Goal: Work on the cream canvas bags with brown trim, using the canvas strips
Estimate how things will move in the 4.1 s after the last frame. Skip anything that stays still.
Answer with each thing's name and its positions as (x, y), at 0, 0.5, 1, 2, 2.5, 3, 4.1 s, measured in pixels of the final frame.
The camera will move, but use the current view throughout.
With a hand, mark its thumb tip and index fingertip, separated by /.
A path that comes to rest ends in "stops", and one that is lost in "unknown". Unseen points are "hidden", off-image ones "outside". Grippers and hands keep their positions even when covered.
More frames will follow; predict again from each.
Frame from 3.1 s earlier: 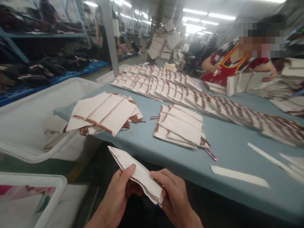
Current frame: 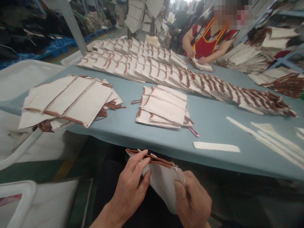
cream canvas bag with brown trim: (161, 177) (151, 184) (150, 177) (160, 190) (156, 189) (152, 188) (146, 184)
left hand: (145, 169)/(151, 160) (148, 192)/(149, 193) (151, 184)/(152, 194) (156, 186)/(156, 198) (158, 186)/(153, 194) (152, 177)/(150, 190) (150, 165)/(146, 179)
right hand: (177, 181)/(172, 181) (162, 184)/(158, 185) (154, 187)/(159, 189) (161, 185)/(162, 191) (163, 183)/(163, 192) (156, 179)/(158, 186) (149, 183)/(153, 189)

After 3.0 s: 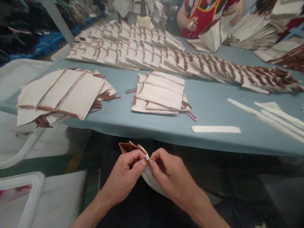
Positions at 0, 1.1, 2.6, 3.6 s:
cream canvas bag with brown trim: (146, 170) (141, 167) (179, 152) (188, 152)
left hand: (146, 160)/(145, 172) (144, 149)/(141, 162) (181, 147)/(175, 156) (194, 133)/(189, 138)
right hand: (151, 162)/(152, 168) (143, 165)/(148, 171) (182, 160)/(184, 158) (203, 125)/(200, 130)

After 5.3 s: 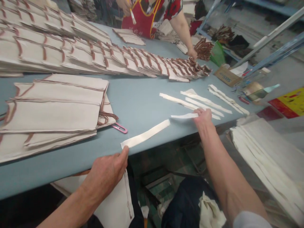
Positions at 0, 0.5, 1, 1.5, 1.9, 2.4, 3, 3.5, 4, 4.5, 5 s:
cream canvas bag with brown trim: (112, 199) (111, 207) outside outside outside outside outside outside outside hidden hidden
short cream canvas strip: hidden (193, 124) hidden outside outside outside outside outside outside hidden hidden
left hand: (122, 158)/(126, 149) (123, 158)/(125, 149) outside unknown

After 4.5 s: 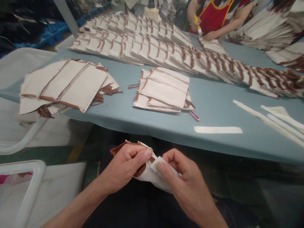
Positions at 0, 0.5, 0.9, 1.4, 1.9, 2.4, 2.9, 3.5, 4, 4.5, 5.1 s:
cream canvas bag with brown trim: (146, 171) (144, 169) (145, 167) (144, 159) (141, 167) (134, 170) (126, 181) (134, 165) (139, 172) (141, 169) (139, 170)
short cream canvas strip: (159, 165) (157, 163) (158, 162) (159, 156) (151, 175) (145, 173) (141, 191) (133, 187) (130, 195) (128, 192) (145, 196)
left hand: (153, 148)/(140, 170) (152, 149)/(137, 169) (153, 148)/(138, 168) (151, 153)/(151, 161) (138, 157)/(138, 168) (134, 154)/(134, 164) (131, 155)/(136, 166) (126, 156)/(137, 160) (137, 160)/(139, 164) (142, 158)/(145, 157) (146, 161)/(134, 172)
right hand: (156, 162)/(163, 173) (154, 160)/(160, 169) (152, 158)/(159, 167) (150, 149)/(156, 158) (142, 157)/(150, 161) (142, 144)/(149, 157) (129, 160)/(141, 154) (139, 155)/(155, 163) (143, 163)/(156, 175) (143, 146)/(152, 163) (151, 168)/(164, 178)

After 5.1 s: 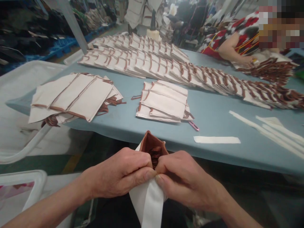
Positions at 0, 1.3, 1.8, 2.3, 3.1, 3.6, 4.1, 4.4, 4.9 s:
cream canvas bag with brown trim: (146, 181) (132, 193) (143, 194) (150, 198) (157, 191) (153, 194) (146, 195) (146, 195) (150, 194)
short cream canvas strip: (153, 206) (111, 222) (99, 200) (108, 211) (128, 198) (123, 209) (115, 210) (115, 210) (120, 208)
left hand: (153, 171)/(142, 183) (125, 185)/(111, 203) (116, 145)/(106, 163) (156, 182)/(156, 163) (161, 159)/(155, 171) (162, 164)/(153, 176) (156, 167)/(151, 173) (157, 169)/(151, 177) (159, 163)/(146, 175)
right hand: (157, 178)/(169, 189) (144, 194)/(151, 183) (168, 184)/(177, 181) (168, 177)/(178, 184) (169, 170)/(174, 169) (164, 166)/(171, 169) (157, 166)/(166, 168) (157, 168)/(164, 169) (156, 170)/(166, 170)

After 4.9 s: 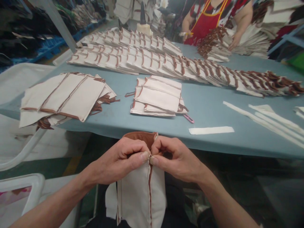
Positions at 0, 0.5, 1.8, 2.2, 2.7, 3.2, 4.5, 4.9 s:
cream canvas bag with brown trim: (142, 185) (142, 188) (148, 185) (149, 183) (144, 189) (140, 187) (138, 177) (136, 181)
short cream canvas strip: (111, 200) (110, 206) (114, 206) (118, 201) (109, 210) (104, 207) hidden hidden
left hand: (150, 155)/(139, 168) (155, 161)/(139, 170) (145, 156)/(145, 166) (147, 159)/(149, 167) (142, 165)/(138, 175) (139, 162)/(138, 168) (146, 148)/(133, 160) (141, 144)/(132, 160)
right hand: (147, 161)/(157, 161) (153, 163)/(160, 166) (156, 156)/(155, 163) (158, 154)/(154, 161) (158, 159)/(156, 166) (153, 160)/(153, 166) (146, 153)/(149, 147) (143, 152)/(145, 156)

